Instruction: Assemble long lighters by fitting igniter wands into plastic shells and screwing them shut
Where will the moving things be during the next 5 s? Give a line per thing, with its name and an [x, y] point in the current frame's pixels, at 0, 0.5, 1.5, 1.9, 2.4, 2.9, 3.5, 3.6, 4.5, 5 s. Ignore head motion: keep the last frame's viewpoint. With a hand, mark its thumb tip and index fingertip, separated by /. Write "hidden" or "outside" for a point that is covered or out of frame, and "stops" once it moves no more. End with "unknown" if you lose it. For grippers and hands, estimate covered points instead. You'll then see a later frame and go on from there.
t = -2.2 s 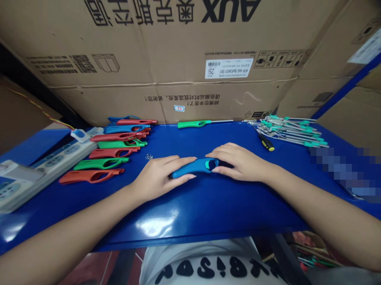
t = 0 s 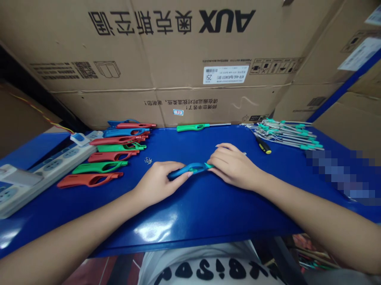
blue long lighter with metal wand: [193, 169] [192, 169] [191, 177] [195, 179] [195, 168] [198, 164] [202, 166] [202, 166] [200, 171] [200, 171]
black and yellow screwdriver: [262, 144] [262, 144] [262, 144] [262, 144] [262, 144] [262, 144] [262, 144] [258, 143] [222, 132] [163, 140]
left hand: [191, 173]/[190, 174] [192, 173]/[190, 178] [192, 179]/[190, 186] [190, 184]/[192, 178] [192, 174]/[187, 169] [188, 171]/[186, 164] [186, 173]/[186, 166] [187, 173]/[186, 166] [184, 175]/[193, 166] [181, 182]/[193, 168]
right hand: [210, 167]/[209, 167] [209, 171]/[206, 168] [212, 178]/[206, 179] [210, 180]/[206, 177] [212, 165]/[211, 161] [217, 160]/[217, 157] [219, 163]/[213, 151] [226, 147]/[229, 137] [219, 134]/[217, 132] [163, 129]/[170, 134]

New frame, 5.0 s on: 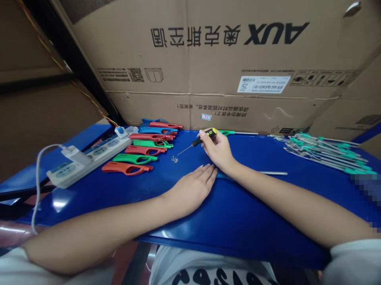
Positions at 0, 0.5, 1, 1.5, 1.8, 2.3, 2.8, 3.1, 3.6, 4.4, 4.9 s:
blue long lighter with metal wand: [224, 175] [224, 175] [224, 175] [224, 175] [224, 175] [224, 175] [224, 175] [224, 175] [223, 175] [233, 176] [233, 176]
black and yellow screwdriver: [199, 141] [197, 148] [196, 148] [199, 145] [199, 145] [199, 145] [205, 143] [208, 138] [213, 136] [238, 149] [243, 146]
small metal screw: hidden hidden hidden hidden [177, 156] [179, 154] [185, 153] [190, 148] [188, 149] [214, 164] [215, 167]
left hand: [206, 184]/[218, 172] [224, 207]/[221, 174] [223, 201]/[220, 174] [209, 183]/[220, 172] [208, 183]/[220, 174] [207, 184]/[220, 176] [209, 183]/[221, 175] [210, 183]/[222, 174] [215, 181]/[222, 170] [215, 167]/[217, 165] [217, 171]/[216, 171]
right hand: [200, 131]/[201, 136] [196, 139]/[198, 143] [195, 140]/[197, 143] [200, 136]/[201, 140] [201, 137]/[201, 140] [201, 138]/[201, 139] [207, 134]/[208, 138] [209, 130]/[211, 135] [219, 123]/[216, 132] [244, 134]/[241, 143] [250, 129]/[246, 139]

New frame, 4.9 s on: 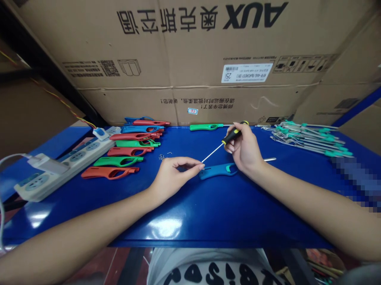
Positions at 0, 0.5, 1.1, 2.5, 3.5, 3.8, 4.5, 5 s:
blue long lighter with metal wand: [221, 169] [221, 169] [222, 169] [218, 171] [215, 175] [212, 177] [219, 175] [219, 175]
black and yellow screwdriver: [227, 139] [229, 139] [230, 140] [215, 143] [207, 148] [209, 151] [216, 150] [212, 152]
small metal screw: [202, 163] [203, 166] [206, 168] [204, 172] hidden hidden hidden hidden
left hand: [204, 167]/[203, 166] [207, 173]/[206, 168] [207, 172]/[208, 175] [206, 181]/[211, 171] [207, 182]/[207, 176] [208, 183]/[211, 176] [211, 187]/[212, 178] [210, 186]/[212, 177]
right hand: [234, 121]/[231, 131] [235, 119]/[232, 131] [233, 124]/[232, 132] [210, 154]/[205, 122] [205, 156]/[193, 129] [201, 161]/[191, 134] [206, 151]/[203, 132] [212, 149]/[193, 133]

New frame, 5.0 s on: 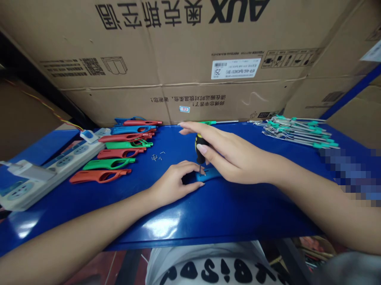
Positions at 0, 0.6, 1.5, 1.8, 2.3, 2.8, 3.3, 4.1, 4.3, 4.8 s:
right hand: [200, 147]/[181, 132] [194, 153]/[192, 131] [200, 154]/[181, 141] [193, 154]/[189, 134] [205, 134]/[188, 127] [205, 138]/[184, 129] [198, 149]/[184, 139] [199, 152]/[180, 142] [197, 153]/[192, 143] [203, 145]/[179, 134]

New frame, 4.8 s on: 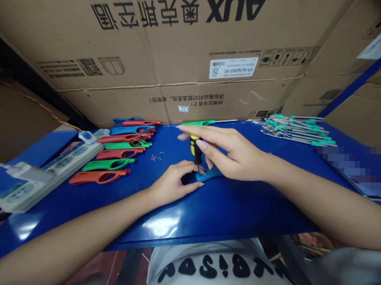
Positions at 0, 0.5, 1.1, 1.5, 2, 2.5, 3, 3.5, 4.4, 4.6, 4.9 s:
black and yellow screwdriver: [196, 151] [199, 152] [203, 152] [204, 158] [201, 152] [201, 156] [201, 155] [201, 156] [203, 151] [199, 148] [208, 151]
right hand: [201, 145]/[178, 134] [199, 146]/[183, 135] [192, 157]/[190, 142] [190, 167]/[189, 151] [189, 159]/[191, 139] [191, 155]/[186, 141] [191, 155]/[186, 141] [192, 152]/[183, 140] [185, 151]/[191, 141] [199, 134]/[180, 129] [195, 145]/[192, 143]

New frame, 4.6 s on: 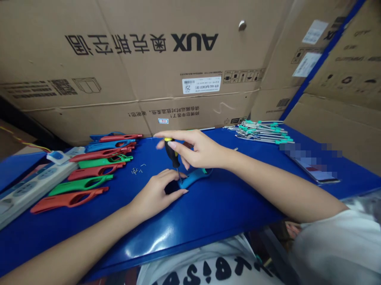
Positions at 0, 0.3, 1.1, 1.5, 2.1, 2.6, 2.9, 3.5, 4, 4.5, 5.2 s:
blue long lighter with metal wand: [195, 176] [196, 177] [194, 178] [187, 183] [195, 174] [186, 150] [180, 139] stops
black and yellow screwdriver: [173, 156] [181, 158] [180, 158] [168, 163] [192, 150] [237, 121] [236, 125] [230, 134] hidden hidden [232, 139]
red plastic lighter shell: [93, 155] [93, 155] [93, 155] [93, 155] [93, 155] [93, 155] [93, 155] [93, 155] [91, 155] [114, 144] [200, 175]
left hand: [187, 190]/[185, 184] [186, 190]/[187, 181] [186, 190]/[186, 182] [185, 190]/[186, 180] [183, 186]/[187, 177] [176, 154]/[175, 149] [171, 143]/[168, 140] [142, 135]/[136, 135] [123, 153]/[110, 152] [126, 141]/[122, 142] [201, 187]/[200, 177]
right hand: [171, 144]/[154, 140] [168, 153]/[167, 152] [161, 167]/[169, 150] [159, 168]/[153, 159] [174, 150]/[186, 145] [229, 121]/[232, 120] [229, 124]/[232, 125] [226, 139]/[233, 132] [217, 140]/[215, 134] [215, 142]/[212, 136] [207, 176]/[198, 165]

